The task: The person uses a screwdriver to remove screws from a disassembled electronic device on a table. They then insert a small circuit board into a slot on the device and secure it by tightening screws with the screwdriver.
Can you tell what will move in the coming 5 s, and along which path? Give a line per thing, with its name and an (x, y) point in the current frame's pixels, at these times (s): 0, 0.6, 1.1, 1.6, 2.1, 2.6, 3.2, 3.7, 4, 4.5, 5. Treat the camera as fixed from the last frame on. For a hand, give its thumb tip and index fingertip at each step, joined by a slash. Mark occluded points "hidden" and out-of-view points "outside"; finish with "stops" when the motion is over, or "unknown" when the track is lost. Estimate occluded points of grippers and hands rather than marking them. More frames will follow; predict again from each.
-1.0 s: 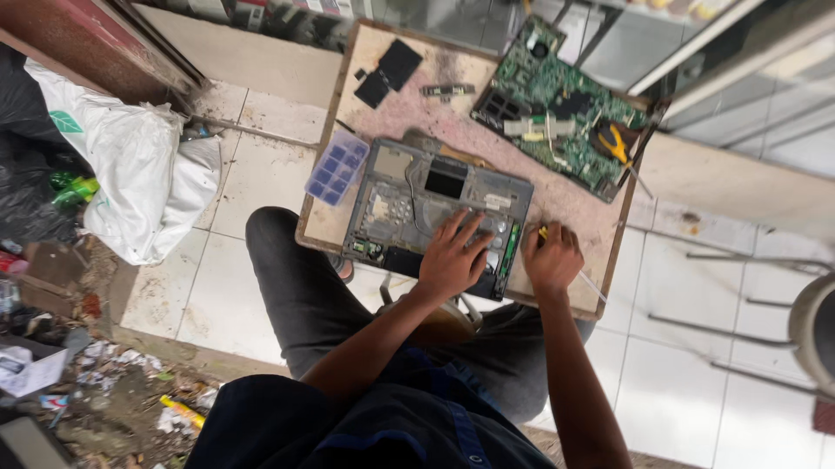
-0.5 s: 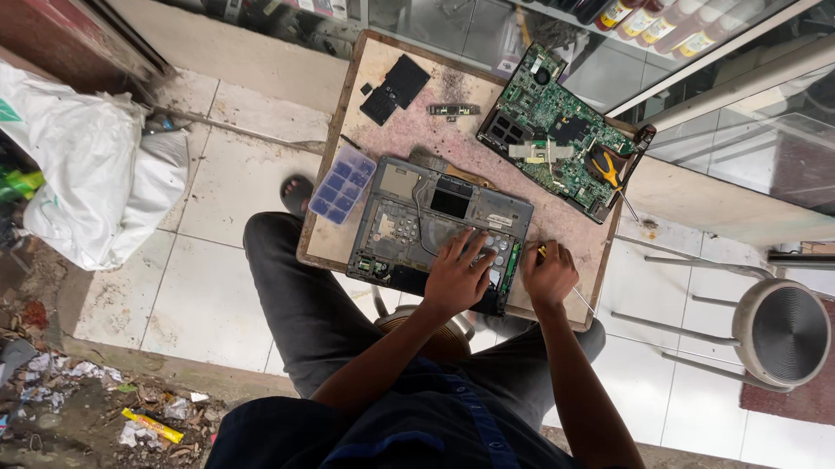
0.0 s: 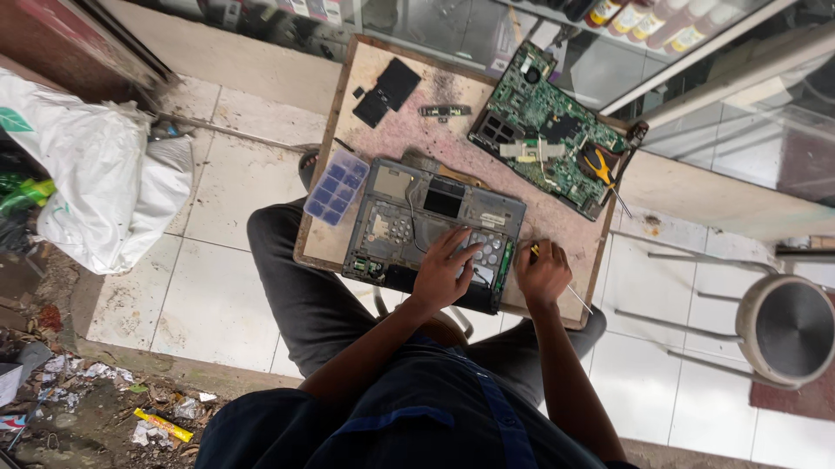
yellow and black screwdriver: (560, 278) (559, 277) (559, 277) (560, 279) (560, 280) (561, 277) (562, 277) (562, 277) (561, 274) (519, 275) (504, 262)
small circuit board with metal bracket and ribbon cable: (532, 151) (532, 151) (532, 151) (532, 151) (532, 151) (532, 151) (532, 151) (532, 151) (512, 142) (477, 219) (457, 231)
left hand: (469, 258)/(484, 244) (440, 300)/(452, 234) (448, 287)/(451, 235) (504, 250)/(521, 246) (499, 321)/(492, 326) (426, 141)/(432, 127) (458, 128)/(462, 119) (507, 159)/(509, 132) (519, 142)/(519, 113) (510, 238)/(536, 228) (449, 241)/(445, 199)
right hand: (530, 245)/(536, 254) (530, 247)/(535, 253) (531, 245)/(535, 251) (529, 246)/(537, 253) (531, 248)/(530, 250) (534, 243)/(536, 249) (534, 246)/(535, 252) (532, 245)/(536, 253) (533, 242)/(533, 249) (511, 229)/(498, 236) (488, 228)/(482, 224)

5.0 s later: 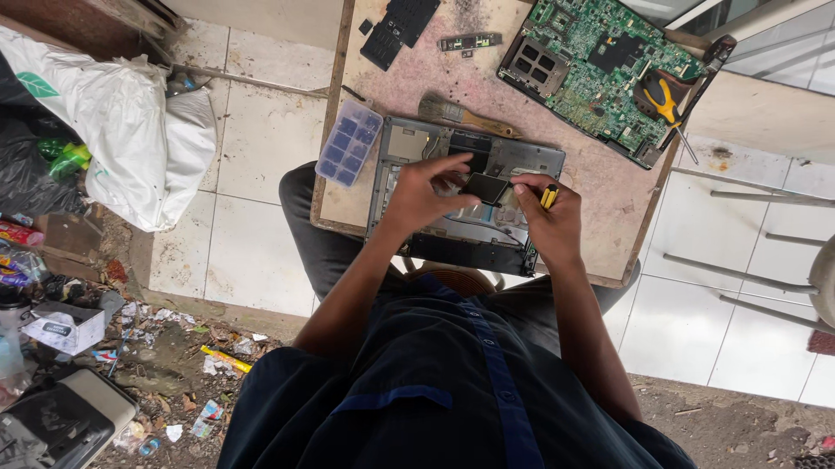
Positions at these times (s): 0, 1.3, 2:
yellow and black screwdriver: (539, 224) (525, 198) (529, 174)
small circuit board with metal bracket and ribbon cable: (485, 189) (497, 147) (468, 164)
left hand: (476, 201)/(471, 153) (496, 173)/(489, 137) (446, 156)/(445, 161)
right hand: (521, 185)/(514, 180) (488, 172)/(493, 142) (495, 159)/(496, 149)

